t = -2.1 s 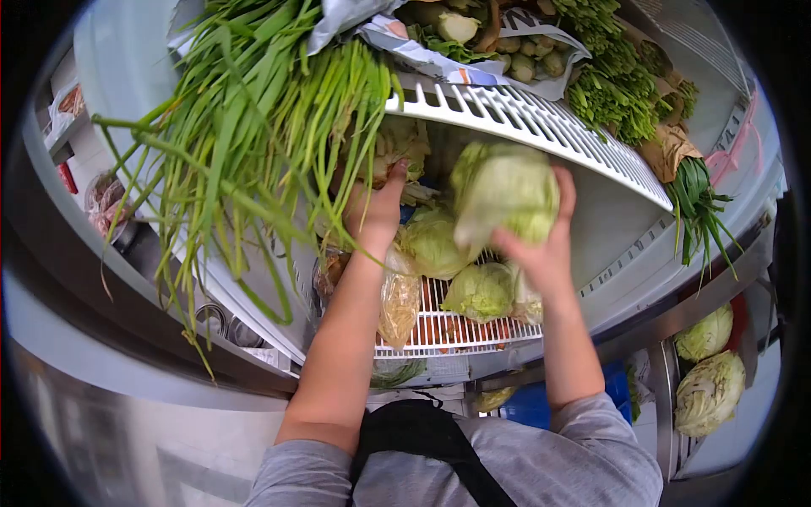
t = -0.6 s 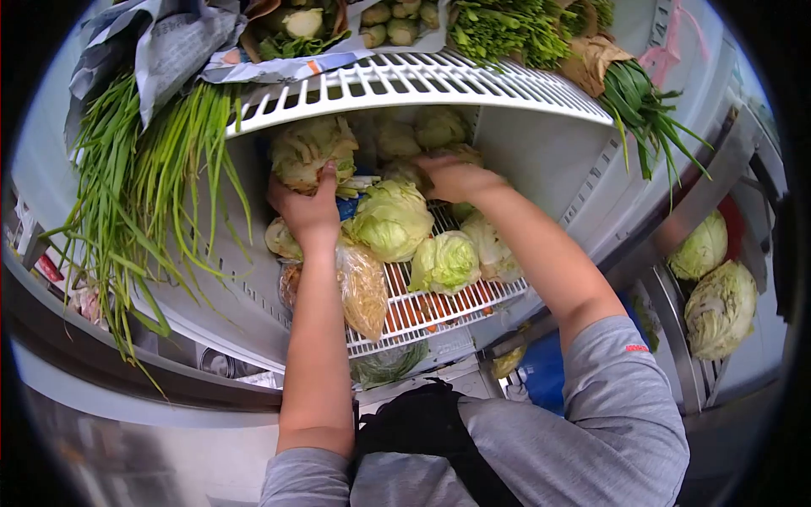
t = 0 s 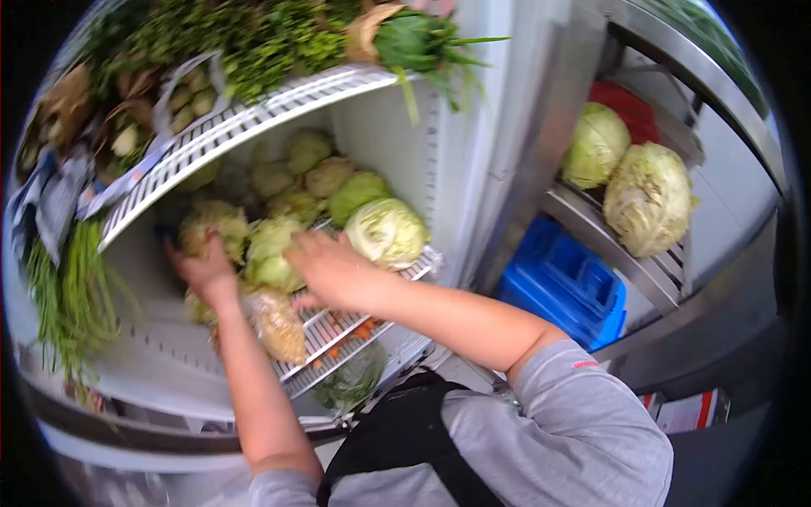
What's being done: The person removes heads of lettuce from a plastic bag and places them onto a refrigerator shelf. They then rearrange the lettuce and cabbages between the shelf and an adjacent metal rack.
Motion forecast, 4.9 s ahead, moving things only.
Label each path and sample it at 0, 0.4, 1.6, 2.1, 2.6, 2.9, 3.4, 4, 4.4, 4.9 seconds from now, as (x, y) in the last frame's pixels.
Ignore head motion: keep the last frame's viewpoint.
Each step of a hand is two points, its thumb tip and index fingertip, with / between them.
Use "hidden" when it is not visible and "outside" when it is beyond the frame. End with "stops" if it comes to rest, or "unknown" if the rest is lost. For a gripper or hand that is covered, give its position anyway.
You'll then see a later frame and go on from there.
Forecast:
lettuce head with ragged leaves: (213, 228) (209, 236) (215, 233) (218, 225) (277, 245) (274, 234) hidden hidden hidden hidden
clear plastic bag of greens: hidden hidden hidden hidden (516, 418) (519, 416) (512, 412) (498, 417) (503, 418) (515, 423)
left hand: (212, 225)/(167, 232) (213, 234)/(174, 236) (208, 237)/(189, 231) (229, 232)/(193, 225) (285, 240)/(252, 215) (274, 242)/(254, 218) (473, 408)/(460, 393) (459, 420)/(463, 421) (463, 423)/(468, 424) (503, 450)/(506, 450)
right hand: (312, 304)/(289, 260) (292, 284)/(255, 236) (255, 166)/(259, 145) (255, 162)/(259, 139) (529, 399)/(530, 387) (521, 467)/(525, 461) (488, 424)/(493, 418) (509, 411)/(512, 408) (516, 419)/(521, 415) (519, 419)/(523, 421)

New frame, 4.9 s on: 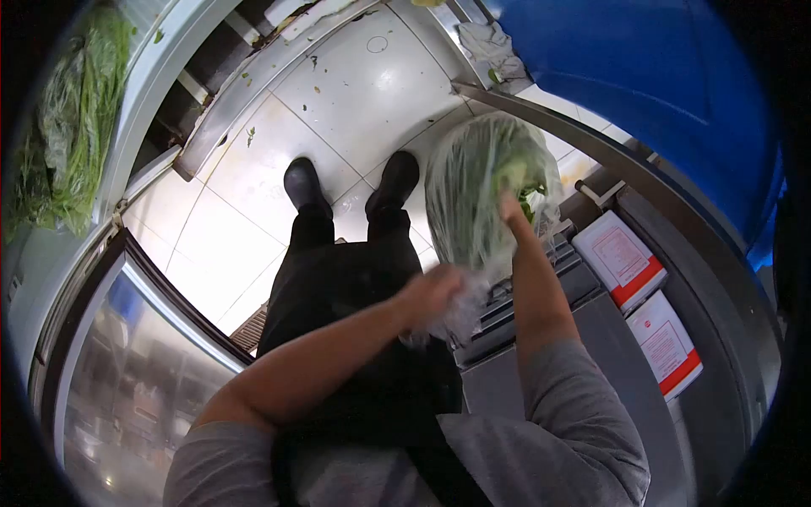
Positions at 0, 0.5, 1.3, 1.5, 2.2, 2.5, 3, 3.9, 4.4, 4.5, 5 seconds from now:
clear plastic bag of greens: (488, 203) (448, 219) (384, 163) (380, 166) (432, 210) (444, 138) (332, 75) (336, 67) stops
left hand: (449, 288)/(456, 282) (339, 288)/(363, 285) (239, 197)/(251, 192) (270, 215)/(267, 200) (294, 263)/(335, 270) (532, 39)/(521, 76) unknown
right hand: (492, 180)/(494, 180) (446, 204)/(454, 193) (367, 213)/(378, 178) (342, 228)/(357, 192) (531, 245)/(522, 249) (540, 200)/(526, 206) (325, 149)/(308, 140) unknown

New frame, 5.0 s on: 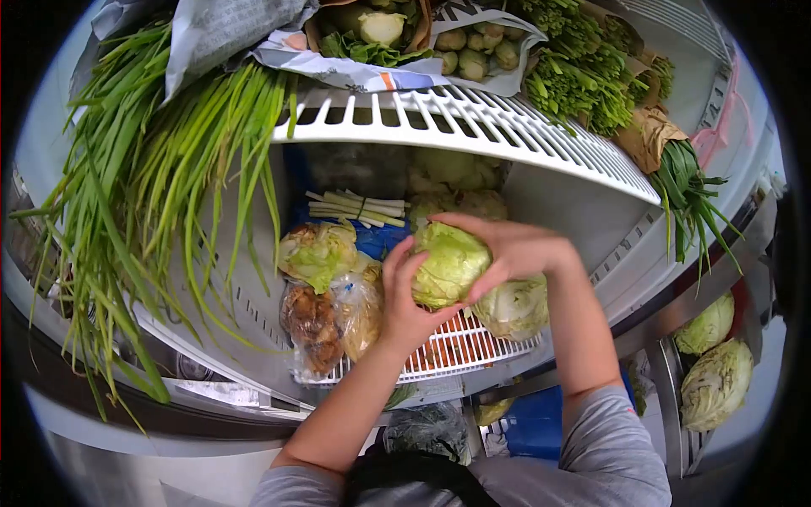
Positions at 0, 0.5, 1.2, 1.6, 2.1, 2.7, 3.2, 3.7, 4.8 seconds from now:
bright green lettuce head: (498, 247) (498, 247) (498, 247) (498, 247) (498, 247) (498, 247) (498, 247) (498, 247) (518, 243)
round whitish cabbage: (512, 304) (512, 304) (512, 304) (503, 295) (502, 311) (496, 190) stops
large blemished pale cabbage: (716, 385) (716, 385) (716, 385) (716, 385) (716, 385) (716, 385) (717, 385) (679, 442) (453, 235)
left hand: (464, 299)/(424, 247) (449, 280)/(379, 229) (442, 270)/(404, 229) (435, 267)/(414, 236) (460, 310)/(462, 283) (514, 199)/(508, 168) (525, 220)/(523, 189) (653, 475)/(667, 401) (476, 259)/(438, 208)
right hand: (473, 292)/(439, 218) (436, 136)/(455, 102) (444, 139)/(455, 92) (503, 335)/(518, 273) (493, 362)/(528, 291) (505, 216)/(514, 191) (750, 371)/(764, 360) (665, 498)/(684, 463) (499, 265)/(504, 228)

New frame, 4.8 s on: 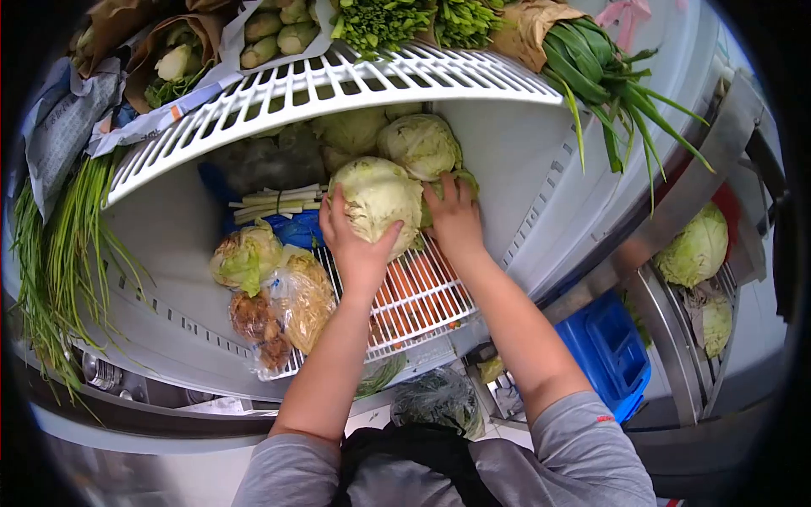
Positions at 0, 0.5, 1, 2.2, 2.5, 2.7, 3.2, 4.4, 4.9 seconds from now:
bright green lettuce head: (454, 193) (448, 194) (468, 231) hidden hidden hidden hidden hidden hidden
large blemished pale cabbage: (376, 203) (373, 203) (393, 201) (388, 199) (387, 201) (386, 200) (425, 211) (418, 210) (443, 209)
pale cabbage half: (715, 324) (715, 324) (715, 324) (715, 324) (717, 317) (715, 318) (713, 319) (731, 329) (701, 349)
left hand: (396, 222)/(338, 183) (384, 219)/(321, 191) (408, 227)/(351, 191) (406, 220)/(355, 189) (408, 220)/(353, 191) (408, 224)/(350, 190) (448, 258)/(414, 197) (436, 260)/(404, 188) (465, 251)/(418, 190)
right hand: (435, 222)/(428, 182) (438, 204)/(434, 180) (476, 250)/(488, 191) (559, 333)/(557, 299) (716, 335)/(745, 307) (706, 331)/(735, 305) (704, 329)/(733, 300) (737, 326)/(745, 325) (713, 401)/(711, 341)

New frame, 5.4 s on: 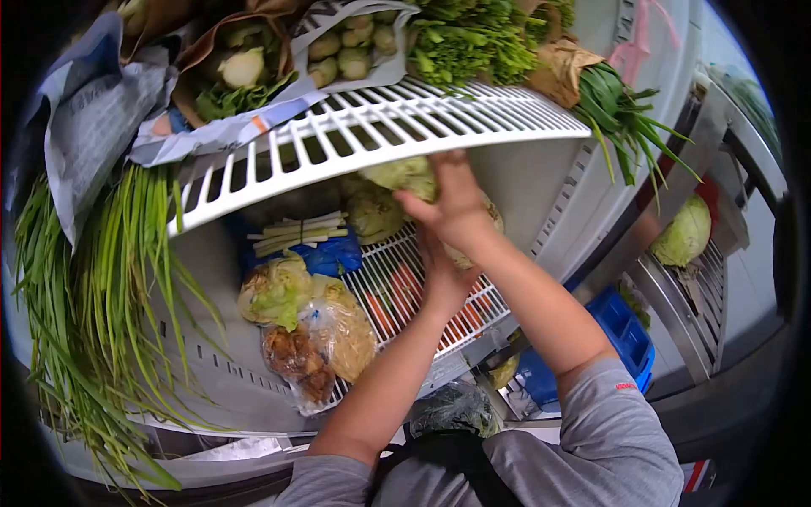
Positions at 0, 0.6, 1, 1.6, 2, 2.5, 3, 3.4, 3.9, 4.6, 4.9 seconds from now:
large blemished pale cabbage: (476, 228) (462, 219) (462, 222) (465, 229) stops
round green cabbage: (682, 229) (682, 229) (682, 229) (681, 227) (698, 285) (596, 326) (526, 226) (466, 342) (428, 297) (409, 243) (400, 231)
pale cabbage half: (405, 177) (366, 227) (373, 221) (402, 225) (402, 225) (402, 225) (401, 224) (391, 214) (379, 207) (332, 215) (343, 248)
left hand: (480, 254)/(439, 215) (481, 275)/(464, 239) (466, 258)/(441, 233) (477, 254)/(436, 219) (645, 315)/(636, 303) (535, 308)/(570, 293) (406, 219)/(385, 168) (405, 236)/(404, 189) (395, 219)/(365, 171) (293, 231)/(302, 205) (304, 270)/(311, 243)
right hand: (403, 193)/(421, 135) (377, 247)/(351, 198) (372, 246)/(356, 206) (707, 188)/(703, 183) (699, 309)/(728, 286) (585, 402)/(658, 337) (593, 275)/(521, 220) (536, 349)/(475, 310) (432, 344)/(430, 304) (417, 249)/(391, 233) (369, 168)/(355, 162)

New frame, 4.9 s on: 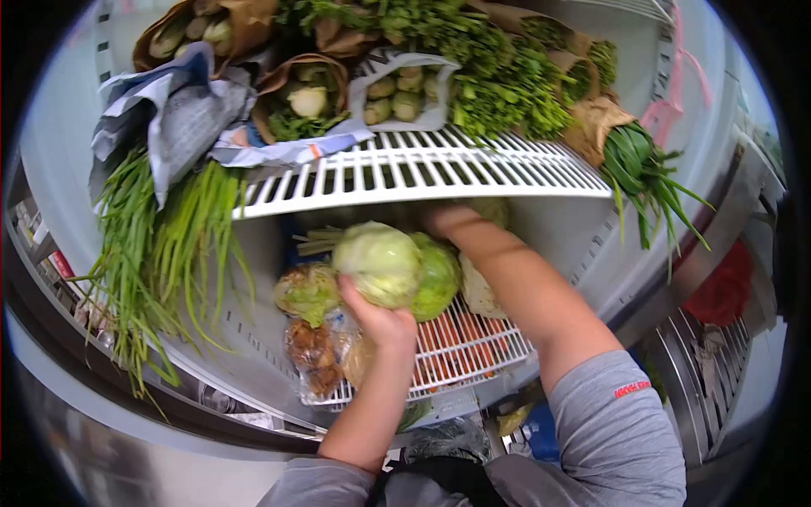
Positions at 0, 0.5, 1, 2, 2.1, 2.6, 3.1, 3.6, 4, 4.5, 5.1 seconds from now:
large blemished pale cabbage: (483, 285) (483, 285) (483, 285) (483, 285) (483, 285) (483, 285) (483, 285) (483, 285) (494, 269) (501, 277) (501, 277)
pale cabbage half: (378, 265) (389, 309) (400, 314) (437, 226) (408, 212) (414, 212) (412, 202) (419, 203) stops
left hand: (338, 276)/(350, 254) (344, 317)/(363, 291) (354, 321)/(373, 295) (398, 203)/(414, 195) (389, 193)/(376, 184) (426, 207)/(391, 187) (348, 147)/(342, 127) (400, 169)/(381, 142) (495, 290)/(498, 234) (479, 307)/(463, 266) (464, 471)/(473, 453)
right hand: (417, 198)/(407, 190) (403, 208)/(400, 200) (428, 227)/(424, 195) (487, 166)/(486, 148) (485, 164)/(485, 145) (445, 221)/(433, 198) (435, 236)/(432, 202) (446, 241)/(444, 206) (483, 307)/(512, 255) (515, 409)/(544, 377) (622, 464)/(627, 455)

